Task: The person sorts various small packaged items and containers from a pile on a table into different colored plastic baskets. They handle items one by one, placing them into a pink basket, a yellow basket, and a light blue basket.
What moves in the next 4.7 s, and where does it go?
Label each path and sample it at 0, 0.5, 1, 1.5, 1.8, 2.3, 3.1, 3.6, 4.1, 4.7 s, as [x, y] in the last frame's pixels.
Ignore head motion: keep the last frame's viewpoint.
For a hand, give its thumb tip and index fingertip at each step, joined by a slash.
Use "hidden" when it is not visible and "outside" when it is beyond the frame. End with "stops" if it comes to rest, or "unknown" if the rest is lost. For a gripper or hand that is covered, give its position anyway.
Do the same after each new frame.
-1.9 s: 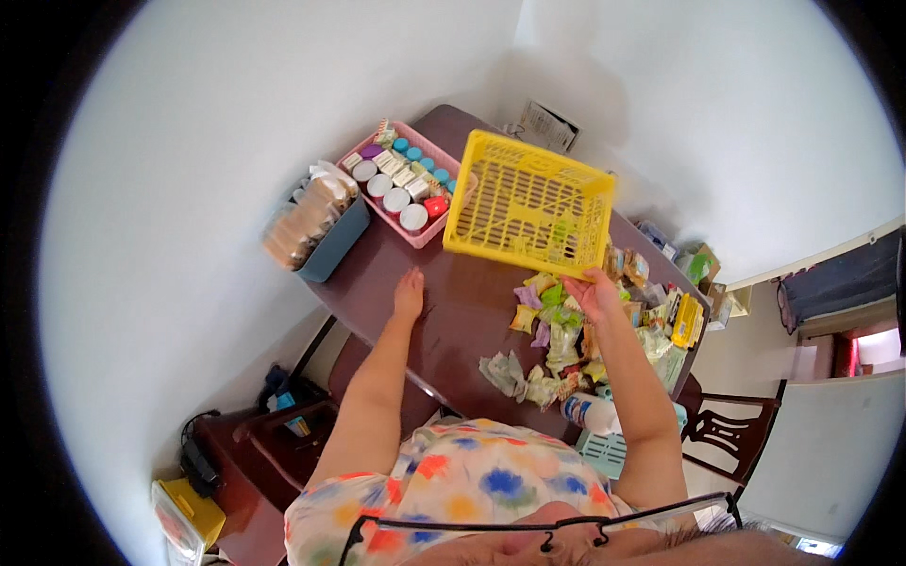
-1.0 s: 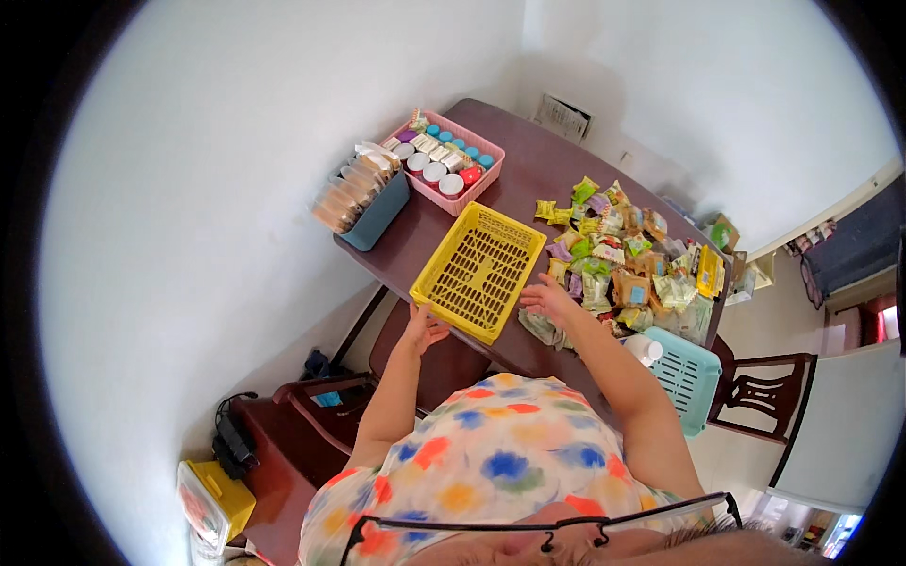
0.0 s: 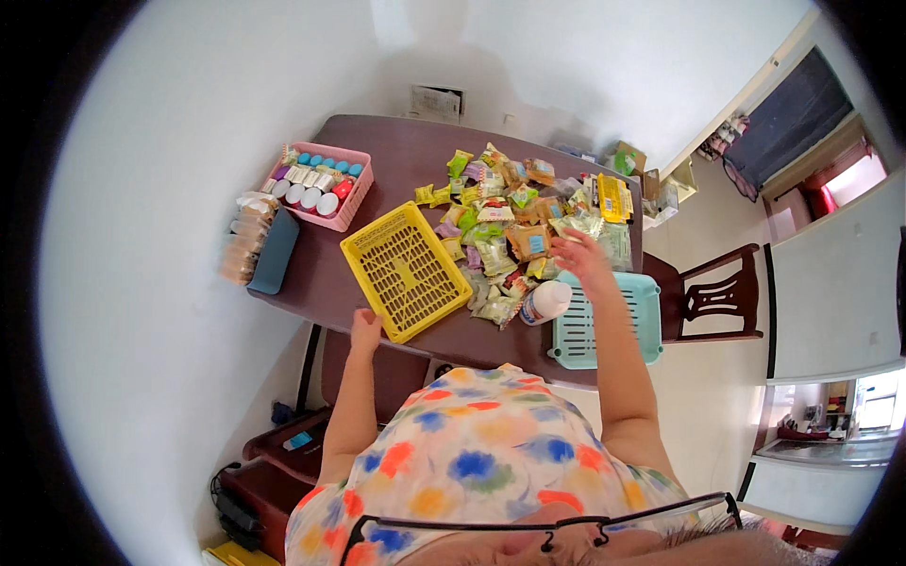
packaged brown pastry: [529, 242] [527, 242] [525, 243] [498, 255] [498, 256] [499, 242] [462, 256] hidden hidden hidden
packaged brown pastry: [546, 211] [546, 211] [546, 211] [539, 210] [541, 213] [532, 215] [463, 252] [408, 300] [411, 311] [402, 309]
left hand: [381, 317]/[372, 313] [480, 271]/[471, 257] [504, 244]/[501, 254] [490, 252]/[490, 249] [493, 259]/[485, 249] [486, 242]/[476, 236] [449, 243]/[442, 242] [385, 299]/[366, 300] [402, 314]/[382, 299] [393, 314]/[359, 302]
right hand: [568, 243]/[566, 232] [541, 248]/[545, 236] [525, 261]/[529, 244] [536, 223]/[545, 200] [534, 221]/[551, 195] [547, 201]/[529, 201] [464, 239]/[472, 219] [403, 287]/[414, 276] [412, 313]/[409, 301] [402, 317]/[403, 293]

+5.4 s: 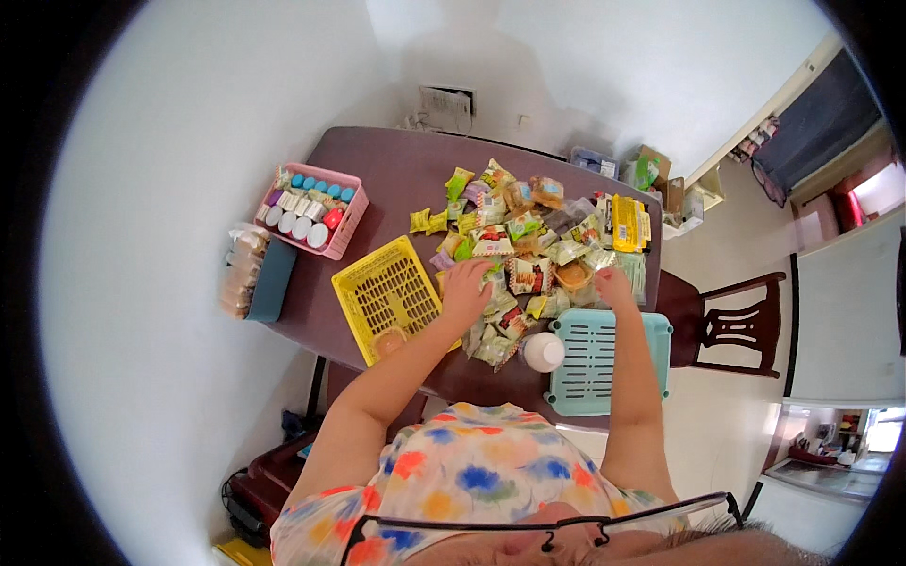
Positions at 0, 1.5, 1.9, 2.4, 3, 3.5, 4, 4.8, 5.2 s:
packaged golden pastry: [573, 276] [554, 256] [456, 274] [389, 301] [393, 310] [390, 319] [371, 317] stops
packaged brown pastry: [527, 246] [512, 250] [440, 277] hidden hidden hidden hidden hidden hidden
left hand: [487, 286]/[488, 265] [485, 235]/[480, 239] [422, 275]/[415, 260] [373, 298]/[363, 286] [376, 334]/[362, 321] [376, 335]/[358, 322] [400, 295]/[380, 268] [507, 224]/[508, 195] [522, 219]/[522, 183]
right hand: [592, 274]/[595, 276] [572, 257]/[573, 261] [471, 257]/[481, 241] [388, 291]/[398, 264] [396, 305]/[409, 280] [393, 316]/[402, 288] [408, 300]/[413, 269] [544, 216]/[558, 192] [538, 217]/[542, 182]

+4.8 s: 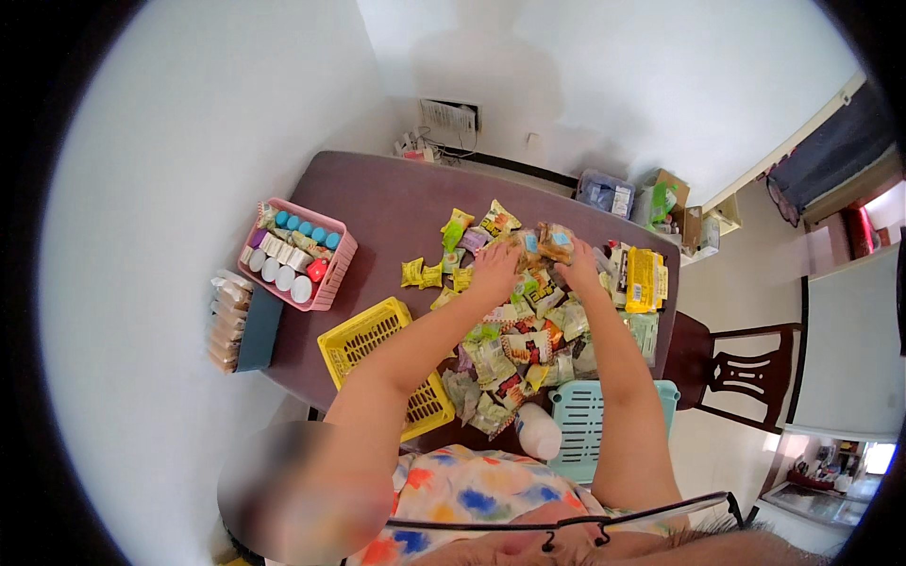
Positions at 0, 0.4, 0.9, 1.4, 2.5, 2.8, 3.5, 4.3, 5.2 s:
packaged golden pastry: [525, 248] [533, 247] [504, 261] [395, 350] [361, 383] stops
packaged brown pastry: [558, 242] [548, 243] [548, 248] [437, 357] [382, 371] [376, 330] [365, 343] [348, 348] [348, 348]
left hand: [514, 278]/[517, 245] [532, 268]/[533, 227] [511, 284]/[490, 236] [395, 351]/[389, 326] [372, 374]/[367, 356] [395, 392]/[383, 371] [395, 401]/[386, 379] [395, 399]/[381, 380] [386, 389]/[376, 373]
right hand: [556, 267]/[574, 238] [550, 263]/[556, 224] [541, 276]/[562, 227] [443, 345]/[454, 314] [391, 354]/[410, 330] [382, 321]/[400, 298] [369, 332]/[385, 319] [366, 340]/[370, 325] [424, 387]/[439, 360]

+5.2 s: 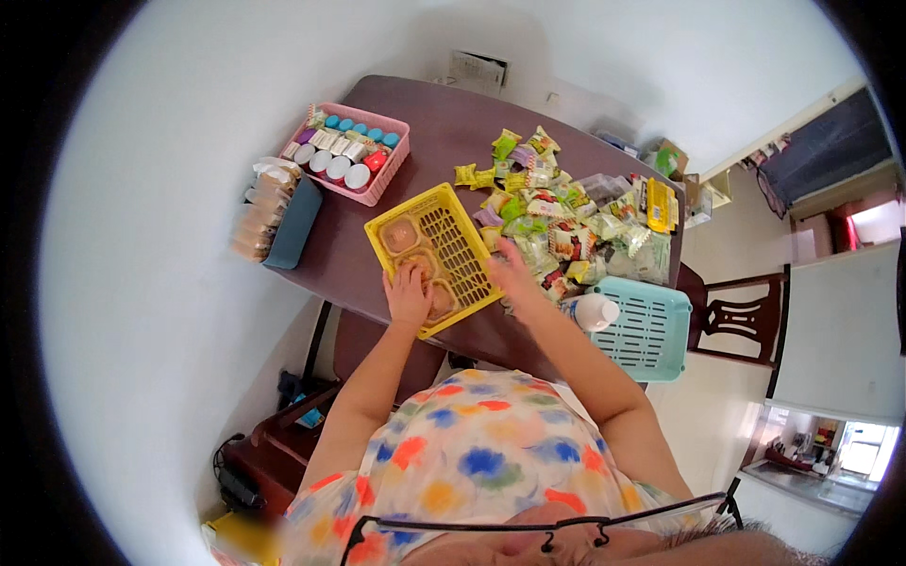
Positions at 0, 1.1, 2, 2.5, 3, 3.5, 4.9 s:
white plastic bottle: [589, 311] [589, 311] [588, 299] [485, 227] [316, 205] [322, 199] [323, 196]
left hand: [427, 286]/[420, 269] [555, 312]/[562, 283] [552, 314]/[546, 265] [507, 257]/[474, 205] [344, 206]/[303, 204] [346, 201]/[310, 203] [513, 273]/[513, 238]
right hand: [490, 260]/[497, 243] [577, 328]/[581, 295] [574, 279]/[585, 267] [473, 228]/[481, 198] [404, 224]/[406, 204] [441, 236]/[441, 229] [599, 251]/[607, 240]

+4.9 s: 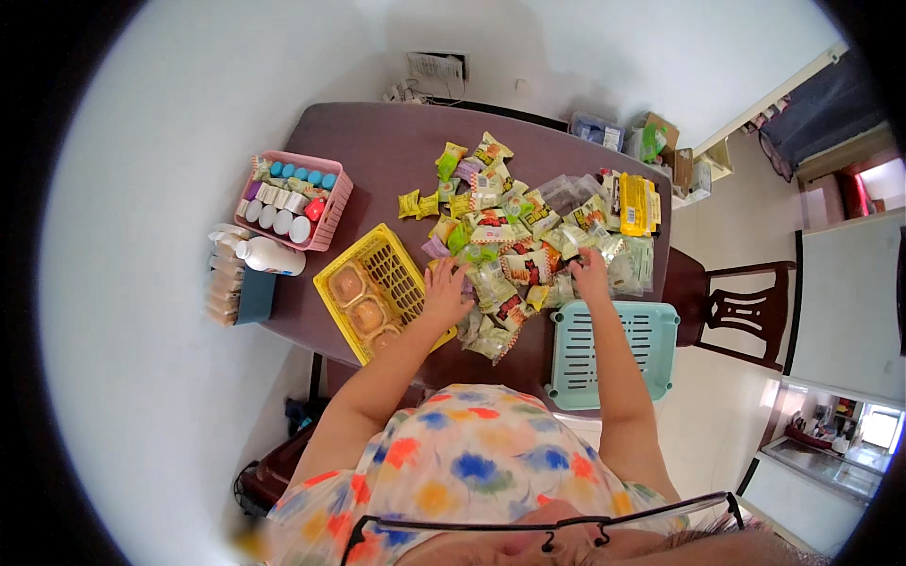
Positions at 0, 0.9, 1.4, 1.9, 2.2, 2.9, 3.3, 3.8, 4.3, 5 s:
bunch of pale green snack packets: [507, 276] [507, 276] [512, 277] [514, 279] [503, 290] [494, 278] [490, 271] [493, 270] [439, 276] [401, 290]
left hand: [470, 302]/[466, 266] [470, 307]/[466, 279] [478, 312]/[471, 276] [503, 314]/[483, 280] [503, 306]/[481, 301] [492, 293]/[460, 272] [494, 289]/[464, 270] [491, 295]/[472, 269] [439, 300]/[416, 275] [388, 313]/[374, 296]
right hand: [568, 265]/[577, 250] [550, 241]/[565, 221] [520, 278]/[534, 256] [530, 270]/[542, 249] [507, 284]/[524, 256] [503, 278]/[525, 244] [490, 287]/[508, 251] [499, 284]/[514, 252] [443, 292]/[455, 250] [421, 261]/[427, 238]

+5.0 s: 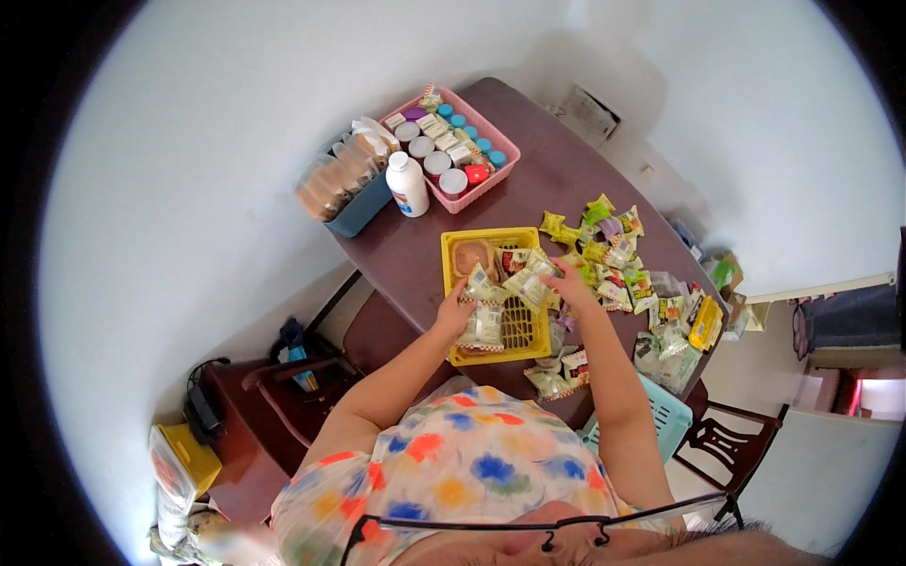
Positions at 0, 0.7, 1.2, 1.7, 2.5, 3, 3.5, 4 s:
left hand: [476, 302]/[467, 280] [486, 299]/[477, 276] [515, 308]/[505, 278] [499, 268]/[484, 260] [512, 312]/[523, 294] [509, 327]/[522, 290] [514, 313]/[526, 264] [551, 366]/[567, 359]
right hand: [541, 277]/[550, 260] [521, 262]/[522, 253] [537, 325]/[537, 307] [521, 335]/[518, 324] [517, 345]/[519, 343] [523, 343]/[522, 341] [573, 351]/[577, 342] [566, 378]/[580, 354]

